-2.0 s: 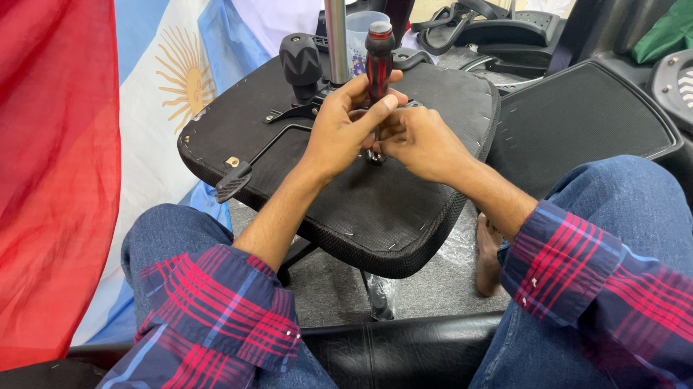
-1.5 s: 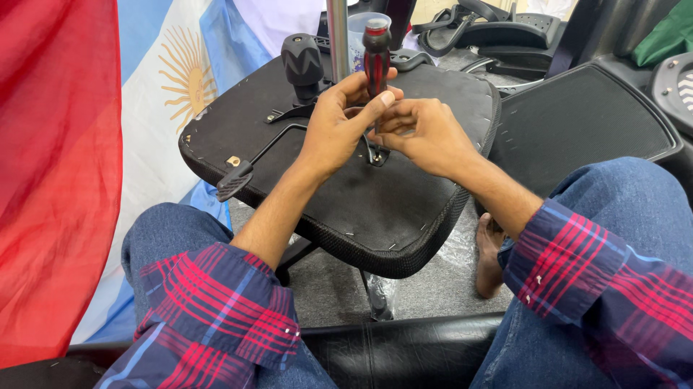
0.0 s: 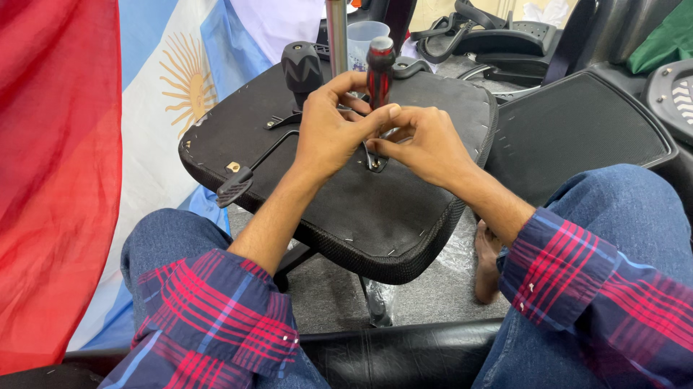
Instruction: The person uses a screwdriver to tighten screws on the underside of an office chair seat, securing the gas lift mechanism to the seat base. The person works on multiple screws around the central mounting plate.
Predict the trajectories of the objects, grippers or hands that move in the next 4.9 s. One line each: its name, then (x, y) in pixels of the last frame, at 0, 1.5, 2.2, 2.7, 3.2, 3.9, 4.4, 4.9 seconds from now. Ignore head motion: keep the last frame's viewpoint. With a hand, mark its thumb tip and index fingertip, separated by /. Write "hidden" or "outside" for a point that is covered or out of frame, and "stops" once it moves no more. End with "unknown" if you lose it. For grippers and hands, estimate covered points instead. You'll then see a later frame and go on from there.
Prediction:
red and black screwdriver: (379, 89) (405, 93) (408, 108) (395, 97) (364, 97) (387, 110) (382, 113) (384, 116)
left hand: (388, 113)/(379, 94) (367, 160)/(375, 150) (357, 167)/(372, 155) (377, 142)/(378, 117) (370, 133)/(382, 126) (379, 165)/(384, 150) (372, 174)/(381, 157) (367, 175)/(380, 159)
right hand: (372, 146)/(376, 135) (382, 151)/(378, 146) (382, 161)/(375, 156) (376, 153)/(376, 152) (386, 74)/(391, 71) (368, 89)/(402, 88) (400, 110)/(377, 105) (396, 119)/(385, 110)

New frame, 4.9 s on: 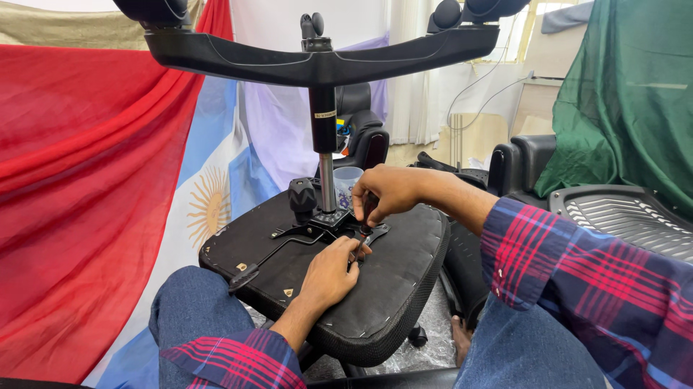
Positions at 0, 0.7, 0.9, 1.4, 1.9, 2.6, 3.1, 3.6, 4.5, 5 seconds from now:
left hand: (355, 265)/(365, 252) (357, 266)/(363, 255) (353, 267)/(363, 254) (357, 264)/(355, 249) (350, 270)/(348, 258) (357, 271)/(350, 250) (354, 270)/(350, 248) (354, 268)/(348, 259) (357, 264)/(352, 251) (350, 272)/(353, 255)
right hand: (375, 224)/(366, 218) (364, 226)/(361, 216) (367, 227)/(356, 218) (362, 216)/(358, 206) (356, 207)/(376, 211) (352, 213)/(358, 207) (354, 224)/(359, 207) (361, 219)/(350, 208) (359, 213)/(350, 203) (355, 213)/(356, 208)

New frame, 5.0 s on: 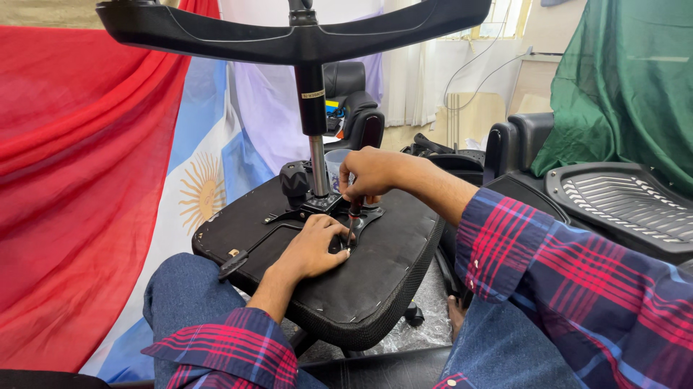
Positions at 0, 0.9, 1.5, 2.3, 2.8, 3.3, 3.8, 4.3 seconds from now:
left hand: (346, 257)/(349, 240) (346, 256)/(342, 240) (338, 252)/(341, 242) (344, 253)/(342, 244) (344, 252)/(342, 243) (343, 252)/(340, 243) (339, 251)/(344, 227) (355, 224)/(362, 215)
right hand: (349, 197)/(350, 193) (355, 208)/(348, 193) (347, 199)/(345, 187) (347, 194)/(345, 192) (336, 193)/(352, 184) (363, 205)/(348, 196) (353, 200)/(341, 179) (325, 178)/(339, 170)

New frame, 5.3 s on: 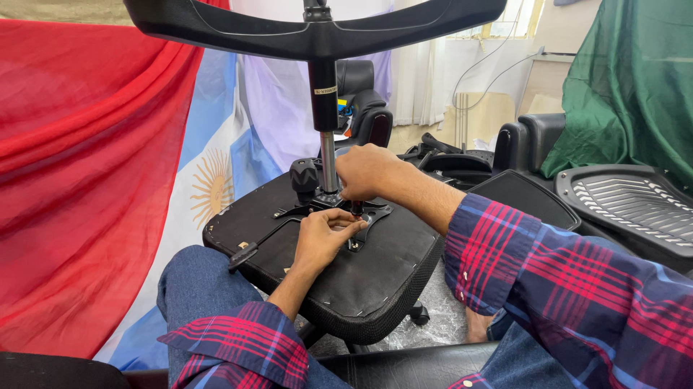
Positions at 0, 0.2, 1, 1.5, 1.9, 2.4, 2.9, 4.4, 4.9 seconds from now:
red and black screwdriver: (356, 209) (354, 210) (365, 199) (365, 205) (364, 201) (368, 203) (367, 204) (378, 211) (378, 213)
left hand: (364, 222)/(358, 219) (364, 226)/(353, 227) (343, 246)/(356, 231) (316, 228)/(303, 213) (299, 216)/(282, 228) (281, 231)/(255, 259) (279, 244)/(267, 248) (322, 226)/(308, 236) (321, 232)/(305, 237)
right hand: (350, 195)/(355, 187) (353, 206)/(348, 200) (376, 200)/(362, 194) (357, 196)/(359, 186) (365, 203)/(365, 192) (365, 202)/(362, 192) (365, 205)/(362, 193) (380, 208)/(369, 193) (372, 204)/(383, 199)

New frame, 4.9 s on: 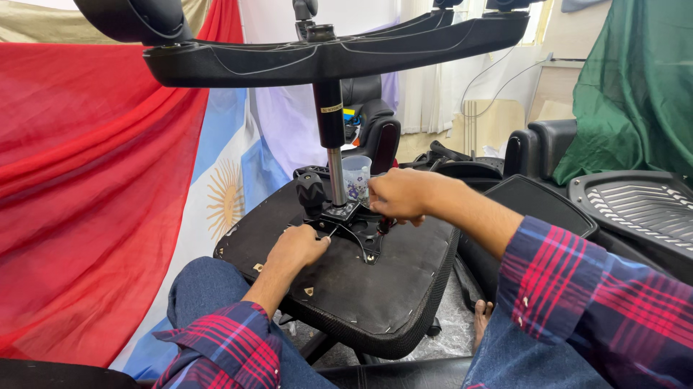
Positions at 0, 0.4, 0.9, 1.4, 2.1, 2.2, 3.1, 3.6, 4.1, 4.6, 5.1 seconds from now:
red and black screwdriver: (386, 221) (386, 213) (380, 213) (404, 212) (397, 216) (396, 218) (391, 224) (397, 221) (387, 216) (369, 224) (393, 221)
left hand: (327, 241)/(311, 245) (329, 243)/(312, 246) (331, 246)/(314, 245) (344, 242)/(324, 246) (340, 249)/(327, 248) (338, 247)/(323, 246) (327, 247)/(316, 244) (327, 246)/(316, 240) stops
right hand: (379, 213)/(390, 208) (387, 217)/(379, 203) (378, 221)/(366, 205) (395, 199)/(398, 184) (393, 202)/(389, 189) (393, 213)/(380, 196) (400, 222)/(377, 216) (400, 221)/(394, 210) (378, 203)/(388, 202) (370, 219)/(357, 218) (395, 215)/(389, 209)

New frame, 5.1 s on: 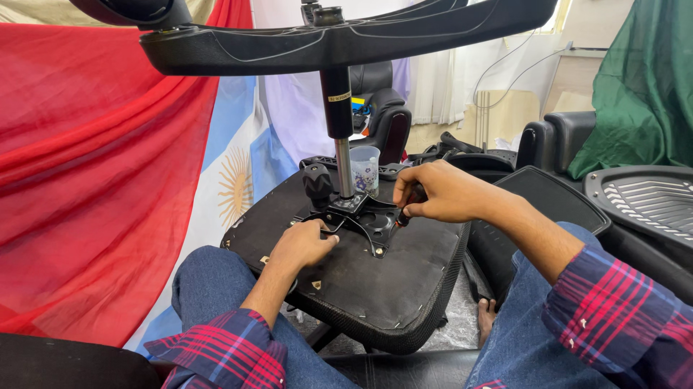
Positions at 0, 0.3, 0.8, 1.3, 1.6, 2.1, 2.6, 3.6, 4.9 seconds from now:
red and black screwdriver: (406, 215) (402, 217) (404, 216) (414, 218) (410, 214) (404, 215) (391, 216) stops
left hand: (336, 239)/(324, 230) (336, 239)/(324, 231) (336, 239)/(324, 230) (336, 238)/(324, 229) (335, 238)/(323, 228) (335, 238)/(323, 229) (335, 241)/(324, 232) (335, 242)/(324, 235) (316, 281)/(325, 238)
right hand: (408, 210)/(402, 204) (405, 211)/(400, 205) (407, 210)/(402, 203) (414, 207)/(412, 202) (410, 203)/(409, 197) (408, 212)/(400, 204) (384, 207)/(388, 200) (396, 212)/(386, 204) (392, 210)/(386, 204)

